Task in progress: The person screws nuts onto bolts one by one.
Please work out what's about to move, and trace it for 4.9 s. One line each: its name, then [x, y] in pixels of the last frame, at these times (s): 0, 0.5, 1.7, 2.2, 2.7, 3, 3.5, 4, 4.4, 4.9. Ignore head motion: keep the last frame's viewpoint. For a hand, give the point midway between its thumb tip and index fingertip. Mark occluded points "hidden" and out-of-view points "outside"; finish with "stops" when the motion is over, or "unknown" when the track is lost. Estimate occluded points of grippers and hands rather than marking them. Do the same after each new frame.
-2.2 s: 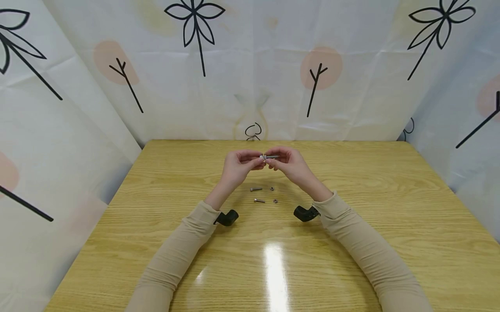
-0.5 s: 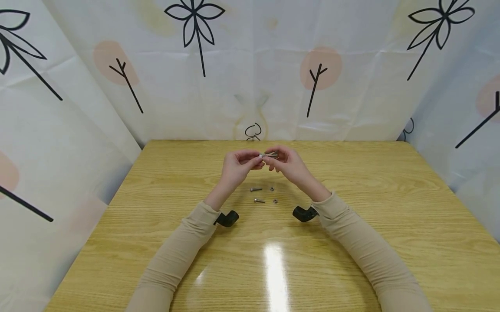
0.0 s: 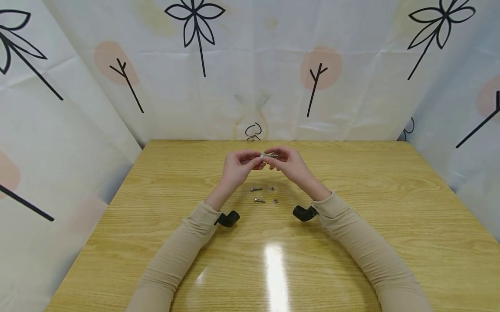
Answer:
large silver bolt: [269, 156] [269, 156] [268, 155] [269, 156] [269, 156] [269, 156] [268, 157] [265, 156] [267, 158] [272, 166]
large silver hex nut: [263, 156] [263, 156] [263, 156] [263, 156] [264, 156] [263, 156] [263, 157] [261, 156] [264, 158] [269, 165]
left hand: [262, 156] [261, 156] [261, 156] [261, 156] [261, 157] [261, 156] [261, 157] [258, 156] [262, 158] [267, 166]
right hand: [263, 156] [263, 157] [262, 157] [262, 157] [263, 157] [263, 158] [261, 158] [264, 156] [274, 158] [278, 167]

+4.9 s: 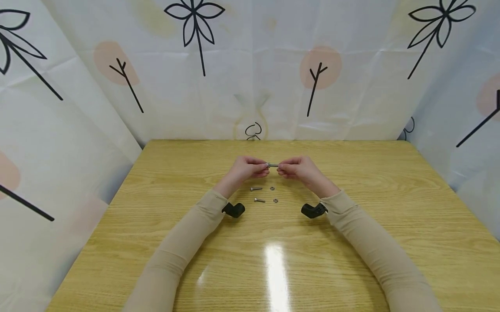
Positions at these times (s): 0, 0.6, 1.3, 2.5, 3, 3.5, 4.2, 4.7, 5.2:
medium silver hex nut: [272, 188] [272, 188] [272, 188] [272, 188] [272, 188] [272, 188] [273, 188] [273, 188] [277, 179]
left hand: [267, 165] [269, 170] [268, 171] [253, 174] [252, 181] [253, 188] [253, 191] [253, 191] [253, 184]
right hand: [278, 166] [281, 170] [280, 171] [276, 174] [273, 183] [272, 188] [271, 190] [271, 190] [275, 180]

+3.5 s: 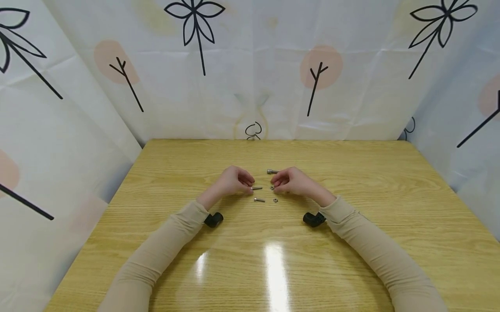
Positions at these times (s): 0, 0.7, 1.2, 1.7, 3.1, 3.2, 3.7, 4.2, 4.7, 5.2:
medium silver bolt: [256, 188] [257, 188] [256, 188] [256, 183] [269, 161] stops
medium silver hex nut: [273, 188] [272, 188] [272, 188] [277, 179] [276, 159] stops
left hand: [253, 188] [253, 190] [252, 191] [253, 184] [266, 163] stops
right hand: [272, 188] [271, 189] [271, 190] [274, 180] [277, 158] stops

